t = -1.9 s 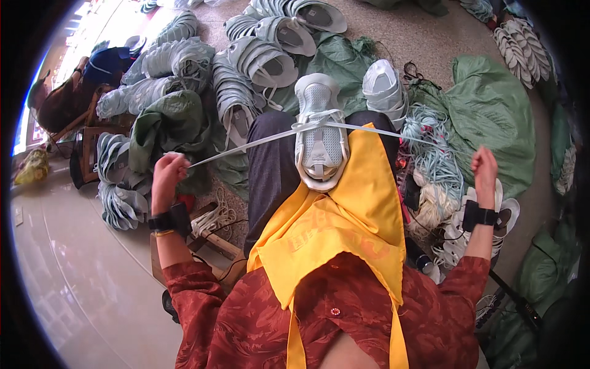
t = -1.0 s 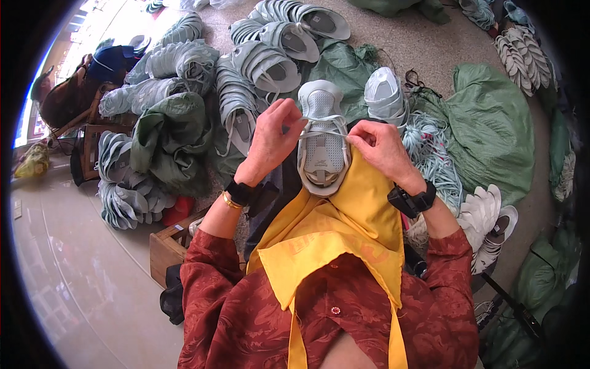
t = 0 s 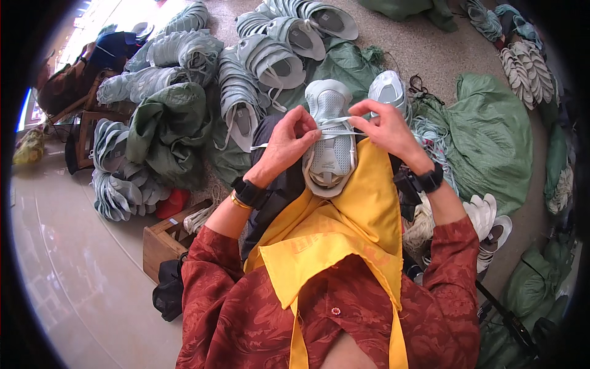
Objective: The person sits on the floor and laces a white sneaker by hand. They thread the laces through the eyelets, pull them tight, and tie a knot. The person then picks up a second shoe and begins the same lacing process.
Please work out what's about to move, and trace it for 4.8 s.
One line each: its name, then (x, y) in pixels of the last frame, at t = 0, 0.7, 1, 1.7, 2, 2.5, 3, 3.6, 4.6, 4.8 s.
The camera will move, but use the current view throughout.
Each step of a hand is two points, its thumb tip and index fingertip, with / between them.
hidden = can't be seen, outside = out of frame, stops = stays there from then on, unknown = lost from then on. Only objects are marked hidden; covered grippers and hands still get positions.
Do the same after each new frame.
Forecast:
left hand: (320, 133)/(312, 128) (318, 140)/(308, 139) (289, 142)/(280, 140) (288, 144)/(280, 143) (278, 143)/(271, 141) (205, 155)/(199, 153) (148, 152)/(144, 154) (140, 153)/(138, 151) (294, 155)/(290, 157) (296, 146)/(292, 147)
right hand: (352, 121)/(355, 115) (346, 135)/(346, 120) (349, 138)/(354, 126) (367, 145)/(369, 142) (385, 142)/(385, 139) (460, 160)/(460, 156) (479, 173)/(478, 170) (458, 168)/(458, 171) (365, 137)/(366, 135) (360, 131)/(362, 130)

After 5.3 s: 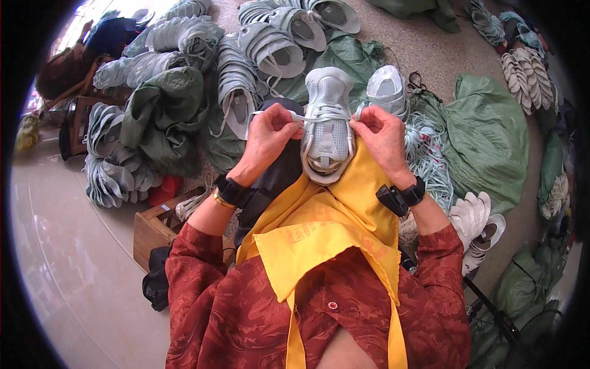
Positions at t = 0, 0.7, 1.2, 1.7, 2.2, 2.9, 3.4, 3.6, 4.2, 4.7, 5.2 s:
left hand: (297, 121)/(293, 123) (306, 121)/(302, 119) (306, 119)/(297, 117) (313, 126)/(306, 121) (308, 128)/(308, 120) (309, 127)/(304, 122) (306, 126)/(302, 120) (314, 127)/(309, 121) (299, 121)/(298, 129) (229, 125)/(220, 129) (310, 123)/(305, 125)
right hand: (353, 121)/(357, 121) (356, 121)/(357, 117) (353, 125)/(361, 118) (355, 127)/(360, 122) (357, 132)/(354, 127) (322, 125)/(323, 119) (349, 128)/(354, 133) (429, 110)/(423, 118) (436, 119)/(430, 127) (444, 153)/(440, 150) (360, 136)/(362, 130)

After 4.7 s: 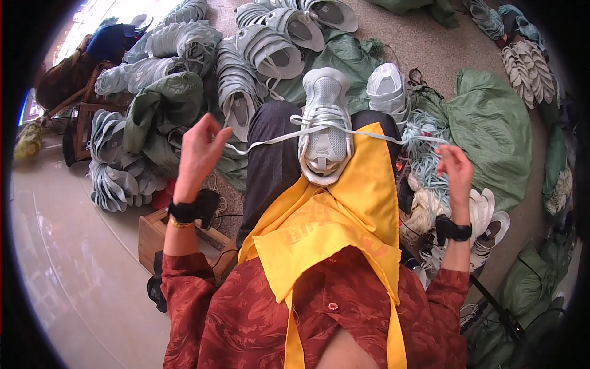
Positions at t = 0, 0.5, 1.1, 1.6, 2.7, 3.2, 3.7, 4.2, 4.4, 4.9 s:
left hand: (227, 130)/(218, 133) (306, 125)/(301, 127) (314, 131)/(307, 122) (314, 134)/(302, 132) (301, 145)/(291, 141) (306, 146)/(297, 141) (318, 137)/(307, 132) (314, 141)/(306, 136) (305, 147)/(301, 142) (289, 150)/(284, 151)
right hand: (444, 150)/(440, 147) (357, 136)/(360, 130) (409, 164)/(408, 167) (343, 119)/(347, 113) (349, 145)/(358, 140) (344, 122)/(347, 119) (346, 111)/(349, 115) (346, 125)/(348, 117) (347, 127)/(346, 114) (346, 140)/(354, 133)

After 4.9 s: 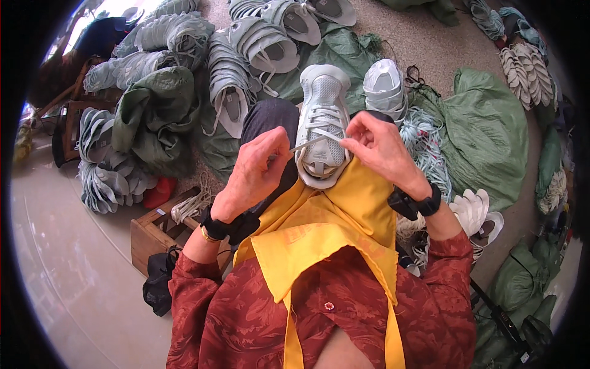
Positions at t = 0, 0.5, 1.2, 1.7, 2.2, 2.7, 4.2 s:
pale flat shoelace: (324, 129) (327, 124) (332, 135) (331, 135) (326, 120) (327, 117) (320, 124)
left hand: (286, 153)/(281, 154) (288, 144)/(283, 142) (297, 140)/(293, 143) (313, 147)/(309, 145) (314, 142)/(309, 135) (314, 129)/(312, 123) (198, 117)/(196, 116)
right hand: (346, 142)/(354, 134) (337, 79)/(342, 74) (399, 140)/(412, 155) (380, 135)/(383, 133) (336, 142)/(340, 138) (336, 132)/(340, 131) (354, 128)/(355, 126)

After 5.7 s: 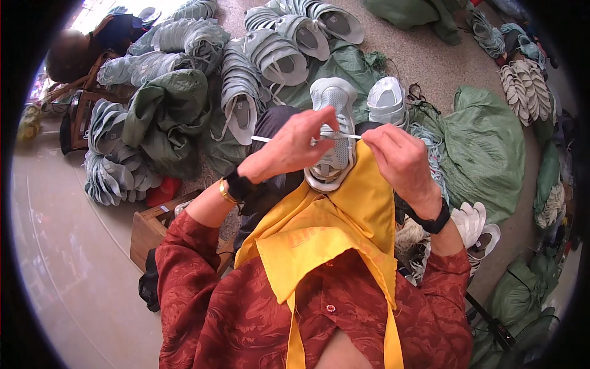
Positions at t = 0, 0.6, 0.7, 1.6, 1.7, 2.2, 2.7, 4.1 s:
pale flat shoelace: (338, 135) (325, 127) (325, 127) (332, 124) stops
left hand: (332, 142)/(337, 126) (282, 103)/(274, 103) (273, 99)/(265, 101) (327, 151)/(327, 146) (323, 155)/(322, 150) (314, 143)/(308, 143) (315, 138)/(312, 136) (320, 135)/(322, 132)
right hand: (374, 142)/(371, 135) (408, 155)/(406, 148) (409, 156)/(408, 149) (337, 152)/(341, 147) (336, 155)/(340, 149) (334, 173)/(329, 167) (339, 168)/(334, 165) (345, 134)/(345, 132)

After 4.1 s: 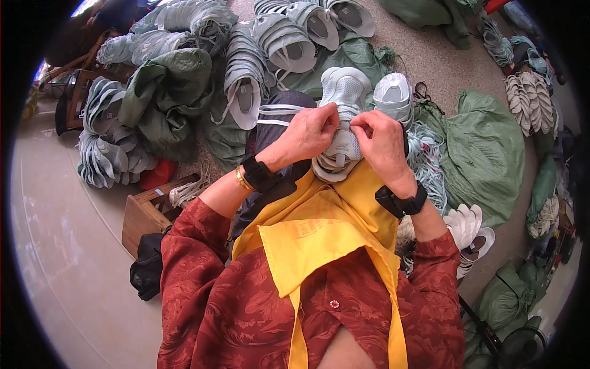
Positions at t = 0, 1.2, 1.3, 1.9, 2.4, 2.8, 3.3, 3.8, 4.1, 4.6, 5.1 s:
left hand: (331, 125)/(333, 122) (330, 122)/(331, 120) (330, 122)/(331, 121) (328, 123)/(328, 119) (313, 116)/(314, 105) (315, 131)/(314, 123) (301, 119)/(295, 116) (257, 122)/(252, 118) (203, 115)/(199, 112) (165, 110)/(159, 109) (182, 88)/(178, 87)
right hand: (356, 126)/(357, 123) (375, 130)/(374, 129) (376, 130)/(375, 129) (356, 126)/(358, 126) (485, 148)/(479, 138) (465, 160)/(466, 154) (379, 136)/(379, 132) (428, 151)/(426, 145) (457, 164)/(455, 158) (468, 170)/(466, 164) (442, 162)/(441, 167)

